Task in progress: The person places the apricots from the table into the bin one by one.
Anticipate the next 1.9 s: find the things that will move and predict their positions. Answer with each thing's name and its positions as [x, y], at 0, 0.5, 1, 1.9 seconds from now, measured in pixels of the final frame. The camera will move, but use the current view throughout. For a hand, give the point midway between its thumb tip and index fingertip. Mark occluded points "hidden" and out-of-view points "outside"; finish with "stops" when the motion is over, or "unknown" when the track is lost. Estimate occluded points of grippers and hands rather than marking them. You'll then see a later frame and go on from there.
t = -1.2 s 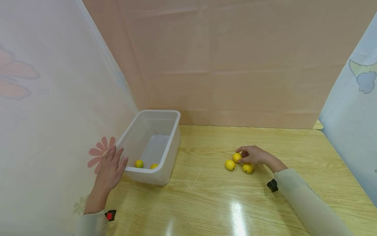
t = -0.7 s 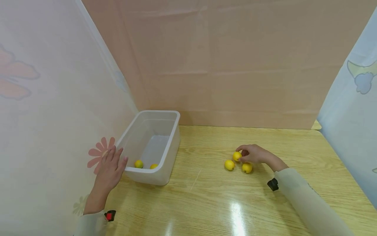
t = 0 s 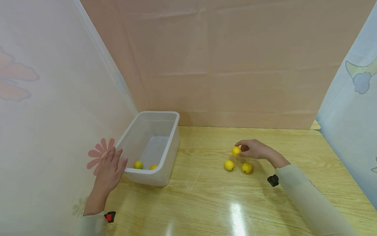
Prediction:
yellow apricot: [237, 151] [232, 147] [222, 142] hidden
right hand: [240, 152] [236, 147] [227, 144] unknown

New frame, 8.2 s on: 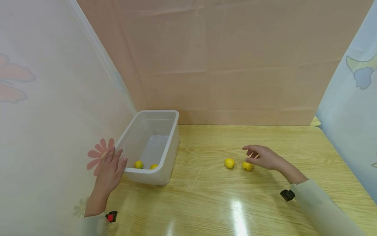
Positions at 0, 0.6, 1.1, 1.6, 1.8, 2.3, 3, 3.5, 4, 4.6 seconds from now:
yellow apricot: [248, 166] [248, 166] [248, 166] [247, 166] [247, 166] [248, 163] [241, 156] [235, 150] [228, 144] [214, 140]
right hand: [248, 156] [252, 162] [252, 166] [252, 168] [252, 168] [252, 165] [245, 157] [239, 151] [232, 146] [218, 141]

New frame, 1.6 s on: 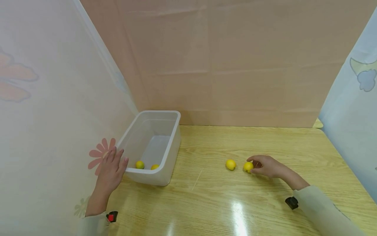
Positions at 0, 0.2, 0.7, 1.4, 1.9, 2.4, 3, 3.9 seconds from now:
yellow apricot: [249, 167] [249, 167] [249, 164] [243, 157] [236, 151] [229, 146] [215, 140] hidden
right hand: [253, 169] [253, 169] [253, 166] [247, 159] [240, 152] [233, 147] [219, 142] unknown

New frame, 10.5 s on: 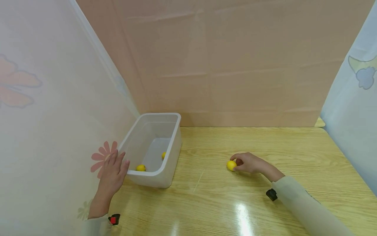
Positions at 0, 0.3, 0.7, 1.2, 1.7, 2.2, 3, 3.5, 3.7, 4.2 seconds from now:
yellow apricot: [232, 166] [231, 166] [232, 165] [230, 161] [226, 158] [220, 154] [205, 146] [194, 143] [190, 142] hidden
right hand: [236, 167] [236, 168] [235, 167] [234, 163] [230, 159] [224, 156] [209, 149] [197, 146] [193, 144] unknown

